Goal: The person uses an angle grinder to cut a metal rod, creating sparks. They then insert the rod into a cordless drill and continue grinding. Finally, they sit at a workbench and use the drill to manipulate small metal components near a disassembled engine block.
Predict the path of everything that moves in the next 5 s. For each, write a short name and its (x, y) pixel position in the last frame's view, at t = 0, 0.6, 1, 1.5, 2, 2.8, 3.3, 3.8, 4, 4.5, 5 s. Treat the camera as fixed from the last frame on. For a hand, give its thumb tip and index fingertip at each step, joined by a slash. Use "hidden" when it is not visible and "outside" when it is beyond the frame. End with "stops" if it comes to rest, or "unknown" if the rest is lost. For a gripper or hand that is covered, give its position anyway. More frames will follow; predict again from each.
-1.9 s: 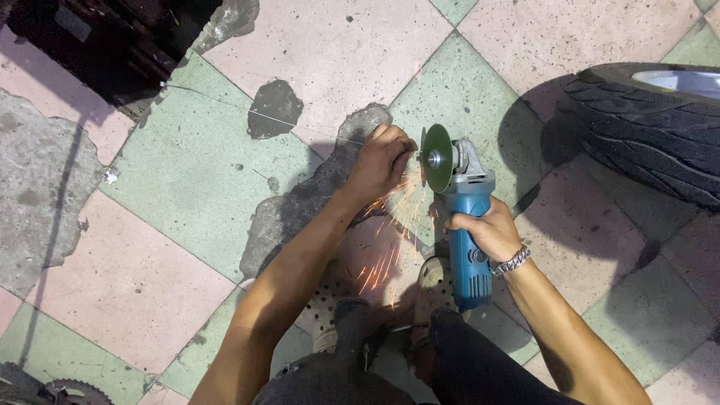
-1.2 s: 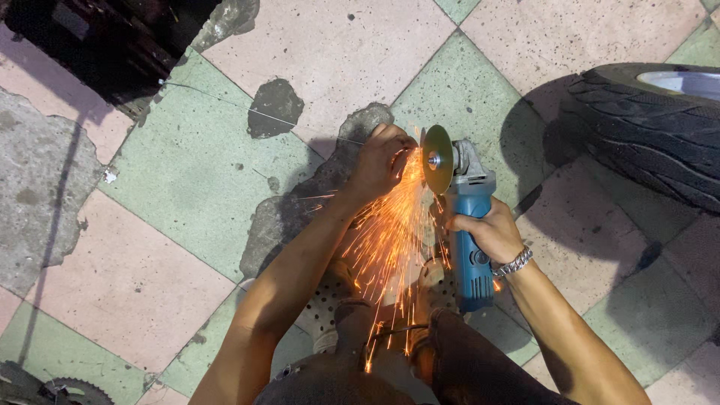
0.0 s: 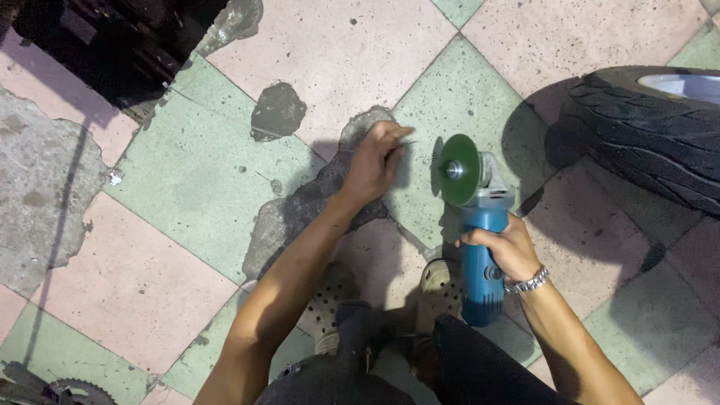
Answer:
blue angle grinder with green disc: (484, 220) (512, 244) (521, 249) (524, 250) (522, 249) (511, 241) (484, 220) (518, 252) (524, 258) (525, 256) (521, 249)
long thin metal wire: (287, 137) (328, 171) (327, 183) (330, 185) (337, 186) (339, 173) (322, 179) (353, 161) (361, 148) (364, 137) (366, 141)
left hand: (404, 148)/(412, 133) (416, 143)/(422, 133) (402, 144)/(406, 141) (410, 150)/(414, 149) (420, 156)/(423, 154) (419, 155)/(426, 150) (405, 157)/(416, 148) (433, 150)/(432, 148) (443, 150)/(440, 141) (446, 158)/(451, 148) (471, 347)/(497, 324)
right hand: (470, 237)/(469, 226) (497, 257)/(497, 243) (505, 261)/(502, 252) (508, 262)/(505, 252) (507, 262)/(502, 252) (497, 253)/(495, 241) (468, 235)/(469, 223) (502, 264)/(500, 255) (508, 271)/(503, 258) (511, 268)/(505, 256) (511, 248)/(488, 239)

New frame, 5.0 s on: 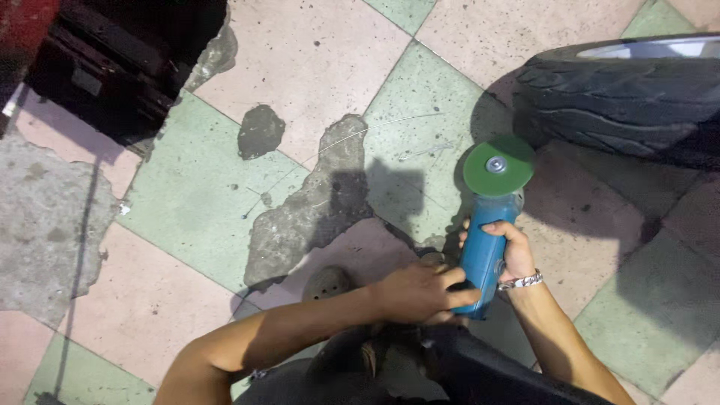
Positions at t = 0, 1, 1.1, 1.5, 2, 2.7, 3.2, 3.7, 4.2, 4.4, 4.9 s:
blue angle grinder with green disc: (491, 223) (477, 202) (476, 202) (469, 206) stops
bunch of short metal wire pieces: (425, 151) (425, 151) (425, 151) (423, 147) (427, 177) (441, 206) (438, 208) (438, 199) (349, 160) hidden hidden
left hand: (456, 325)/(478, 299) (440, 273)/(434, 206) (438, 263)/(431, 207) (415, 153)/(413, 152) (423, 197)/(422, 195) (425, 257)/(423, 231) (420, 251)/(413, 234) (421, 235)/(413, 224) (329, 263)/(334, 215) unknown
right hand: (489, 227)/(468, 222) (445, 232)/(447, 250) (439, 234)/(439, 250) (429, 269)/(437, 277) (447, 215)/(439, 201) (448, 202)/(438, 196) (443, 205)/(432, 201) (432, 206)/(430, 207) (365, 162)/(378, 156) unknown

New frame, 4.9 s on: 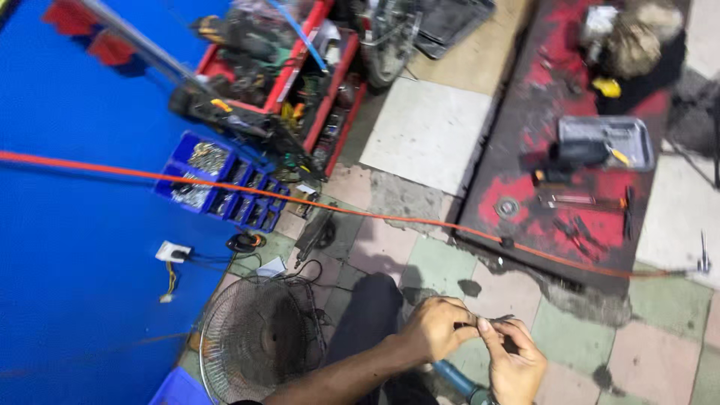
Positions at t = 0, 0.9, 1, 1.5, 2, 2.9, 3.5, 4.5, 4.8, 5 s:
bunch of short metal wire pieces: (477, 323) (318, 73) (317, 64) (307, 16) (306, 2) outside outside outside outside outside
left hand: (479, 335)/(475, 326) (321, 75)/(322, 74) (319, 67)/(320, 68) (314, 15)/(314, 23) (309, 3)/(309, 11) outside outside outside outside outside
right hand: (482, 326)/(488, 328) (326, 75)/(332, 79) (322, 69)/(328, 73) outside outside outside/(377, 7) outside outside outside outside

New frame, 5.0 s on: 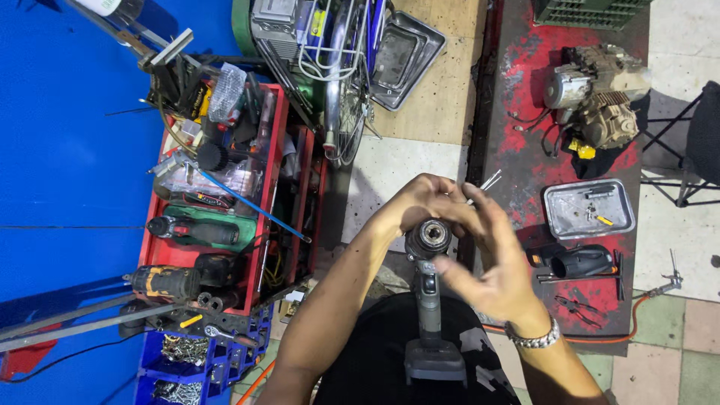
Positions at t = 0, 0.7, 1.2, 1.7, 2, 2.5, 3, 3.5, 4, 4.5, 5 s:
bunch of short metal wire pieces: (481, 189) (491, 202) (497, 209) (492, 209) (497, 208) (491, 207) (414, 199) (418, 201) (429, 213) (431, 217) (425, 221)
black and grey cordless drill: (429, 291) (463, 302) (476, 308) (486, 298) (481, 295) (469, 299) (468, 302) (468, 308) (471, 305) (470, 305) (477, 308)
left hand: (450, 191)/(459, 204) (484, 219)/(473, 218) (484, 226)/(478, 230) (486, 225)/(482, 229) (496, 219)/(483, 220) (478, 218)/(478, 223) (423, 216)/(422, 218) (433, 222)/(430, 219) (439, 229)/(437, 216) (439, 231)/(433, 221) (436, 235)/(428, 224)
right hand: (427, 274)/(464, 193) (436, 272)/(475, 190) (460, 298)/(480, 213) (501, 339)/(495, 250) (477, 246)/(474, 192) (434, 273)/(447, 223) (427, 248)/(442, 216) (419, 252)/(436, 216) stops

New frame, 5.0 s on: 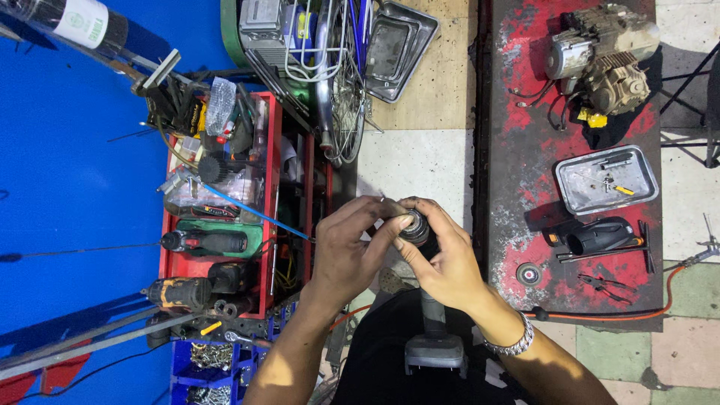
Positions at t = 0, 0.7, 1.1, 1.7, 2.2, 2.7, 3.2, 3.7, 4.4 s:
bunch of short metal wire pieces: (395, 209) (398, 208) (387, 209) (383, 215) (376, 216) (377, 216) (382, 213) (384, 210) (375, 209)
black and grey cordless drill: (431, 290) (427, 289) (421, 288) (413, 292) (409, 290) (412, 290) (413, 289) (414, 291) (410, 284)
left hand: (407, 223)/(399, 212) (404, 230)/(400, 206) (394, 219)/(391, 204) (391, 228)/(383, 216) (384, 225)/(380, 212) (382, 225)/(386, 211) (388, 222)/(388, 209) (389, 218)/(387, 207) (382, 216)/(378, 203)
right hand: (396, 241)/(406, 202) (397, 242)/(404, 198) (397, 243)/(399, 199) (397, 254)/(393, 203) (386, 254)/(386, 206) (387, 250)/(389, 202) (384, 245)/(397, 200) (392, 252)/(390, 201) (386, 244)/(384, 203)

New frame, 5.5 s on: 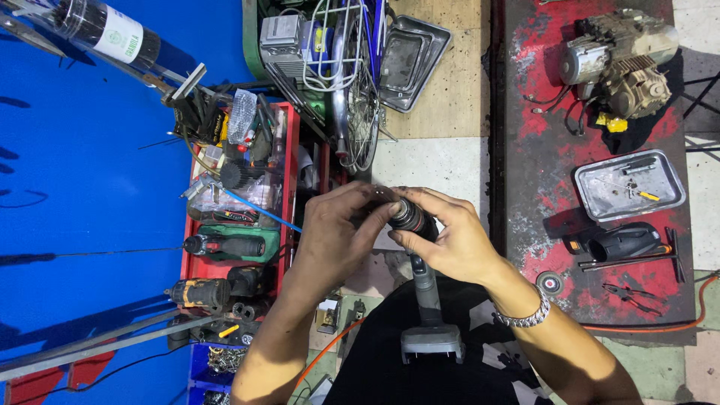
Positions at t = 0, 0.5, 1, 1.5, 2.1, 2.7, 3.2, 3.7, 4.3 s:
bunch of short metal wire pieces: (387, 199) (385, 199) (389, 197) (386, 197) (390, 203) (398, 212) (397, 212) (390, 210) (399, 215)
black and grey cordless drill: (424, 278) (425, 278) (426, 275) (428, 278) (434, 283) (439, 288) (436, 286) stops
left hand: (396, 207)/(393, 195) (391, 206)/(388, 197) (397, 205)/(393, 195) (397, 206)/(393, 195) (403, 212)/(399, 200) (407, 219)/(405, 207) (412, 223)/(403, 209) (405, 222)/(403, 209) (423, 246)/(411, 203)
right hand: (396, 236)/(397, 194) (398, 237)/(398, 196) (395, 230)/(407, 192) (407, 237)/(405, 195) (405, 236)/(415, 202) (400, 238)/(435, 207) (399, 234)/(433, 204) (407, 246)/(408, 199) (419, 255)/(419, 189)

